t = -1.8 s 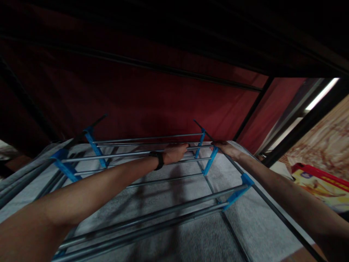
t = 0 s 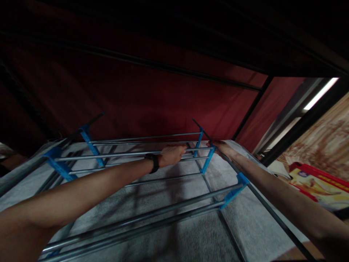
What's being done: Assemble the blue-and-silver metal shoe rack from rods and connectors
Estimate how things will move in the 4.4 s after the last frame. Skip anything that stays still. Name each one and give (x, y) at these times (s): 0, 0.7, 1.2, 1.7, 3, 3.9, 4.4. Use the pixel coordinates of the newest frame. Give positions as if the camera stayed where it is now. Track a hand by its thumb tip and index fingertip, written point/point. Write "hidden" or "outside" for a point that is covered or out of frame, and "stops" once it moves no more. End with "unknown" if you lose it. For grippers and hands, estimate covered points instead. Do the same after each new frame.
blue-and-silver metal shoe rack: (158, 184) (151, 200) (151, 200) (151, 200) (146, 200) (149, 201) (150, 202)
left hand: (184, 152)/(186, 153) (194, 174)/(193, 176) (164, 174)/(169, 170) outside outside outside/(5, 244) outside/(16, 240)
right hand: (211, 143)/(207, 142) (224, 145)/(217, 151) (234, 161)/(230, 159) (144, 229)/(136, 211) (103, 230)/(94, 228) (106, 231)/(94, 225) (105, 236)/(94, 227)

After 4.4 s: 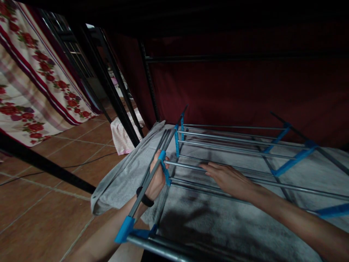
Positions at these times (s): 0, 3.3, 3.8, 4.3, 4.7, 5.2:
blue-and-silver metal shoe rack: (226, 171) (218, 171) (217, 174) (225, 176) (225, 174) (227, 178)
right hand: (208, 174)/(198, 168) outside/(332, 177) outside/(330, 176) outside/(331, 177) outside/(333, 174) (258, 129)/(252, 127)

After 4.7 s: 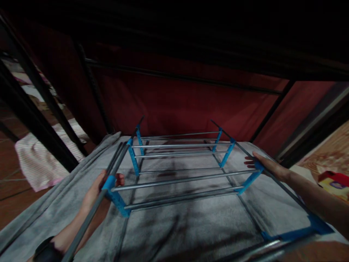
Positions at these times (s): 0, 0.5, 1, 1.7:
left hand: (110, 169)/(118, 175) (131, 129)/(130, 132) (141, 127)/(140, 130) (141, 128)/(141, 131)
right hand: (251, 154)/(246, 160) (204, 135)/(200, 134) (164, 138)/(161, 138) (156, 139)/(152, 139)

